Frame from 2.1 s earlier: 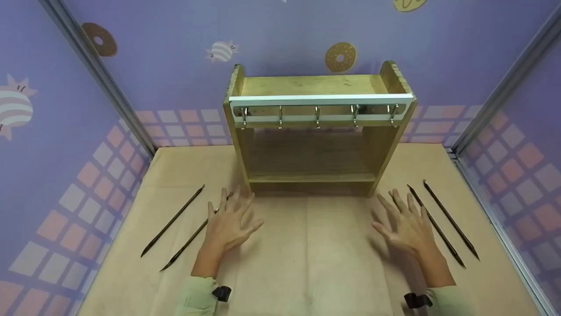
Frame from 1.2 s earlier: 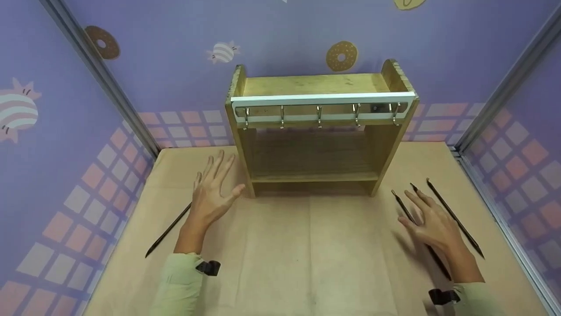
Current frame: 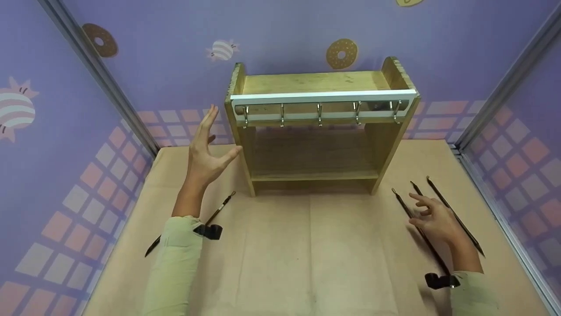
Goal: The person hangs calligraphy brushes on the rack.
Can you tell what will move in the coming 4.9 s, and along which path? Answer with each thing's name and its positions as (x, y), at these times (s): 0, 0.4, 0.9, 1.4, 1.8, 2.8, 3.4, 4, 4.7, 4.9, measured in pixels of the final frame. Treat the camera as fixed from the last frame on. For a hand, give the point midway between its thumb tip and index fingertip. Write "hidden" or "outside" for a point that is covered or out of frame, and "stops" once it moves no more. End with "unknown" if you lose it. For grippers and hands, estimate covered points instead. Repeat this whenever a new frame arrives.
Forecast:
dark calligraphy brush: (421, 233) (421, 233) (421, 233) (419, 232) (419, 232) (425, 220) (428, 203) (425, 199) (420, 186) (416, 184)
left hand: (226, 126) (229, 115) (238, 109) stops
right hand: (405, 204) (403, 209) (401, 210) (401, 212) (402, 212) (409, 197) (418, 182) (420, 177) (418, 168) (413, 166)

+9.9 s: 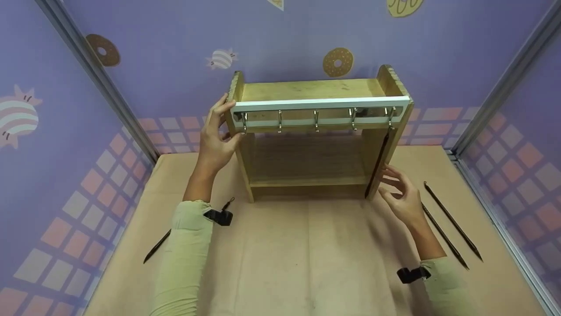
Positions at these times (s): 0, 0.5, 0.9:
right hand: (378, 173) (398, 177) (413, 181)

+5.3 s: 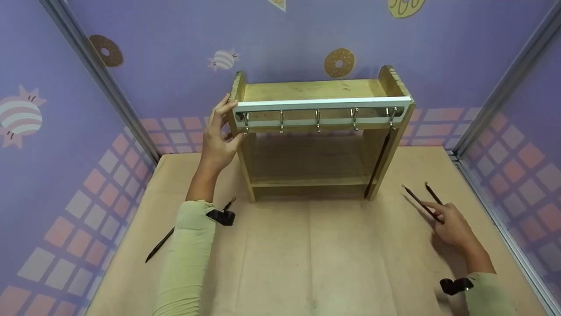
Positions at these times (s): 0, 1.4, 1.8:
dark calligraphy brush: (438, 219) (438, 195) (432, 190)
right hand: (427, 210) (436, 182) (431, 180)

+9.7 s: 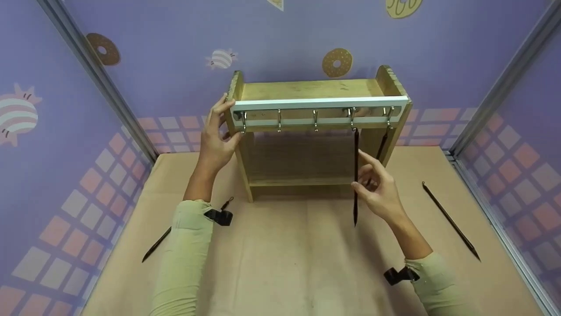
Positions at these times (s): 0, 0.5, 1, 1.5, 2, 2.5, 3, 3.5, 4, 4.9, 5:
dark calligraphy brush: (356, 177) (355, 175) (350, 172) (342, 168) (344, 164) stops
right hand: (351, 165) (350, 163) (346, 166) (337, 171) (340, 169) (341, 170) (348, 175) (367, 190) (402, 194) (439, 188) (440, 187)

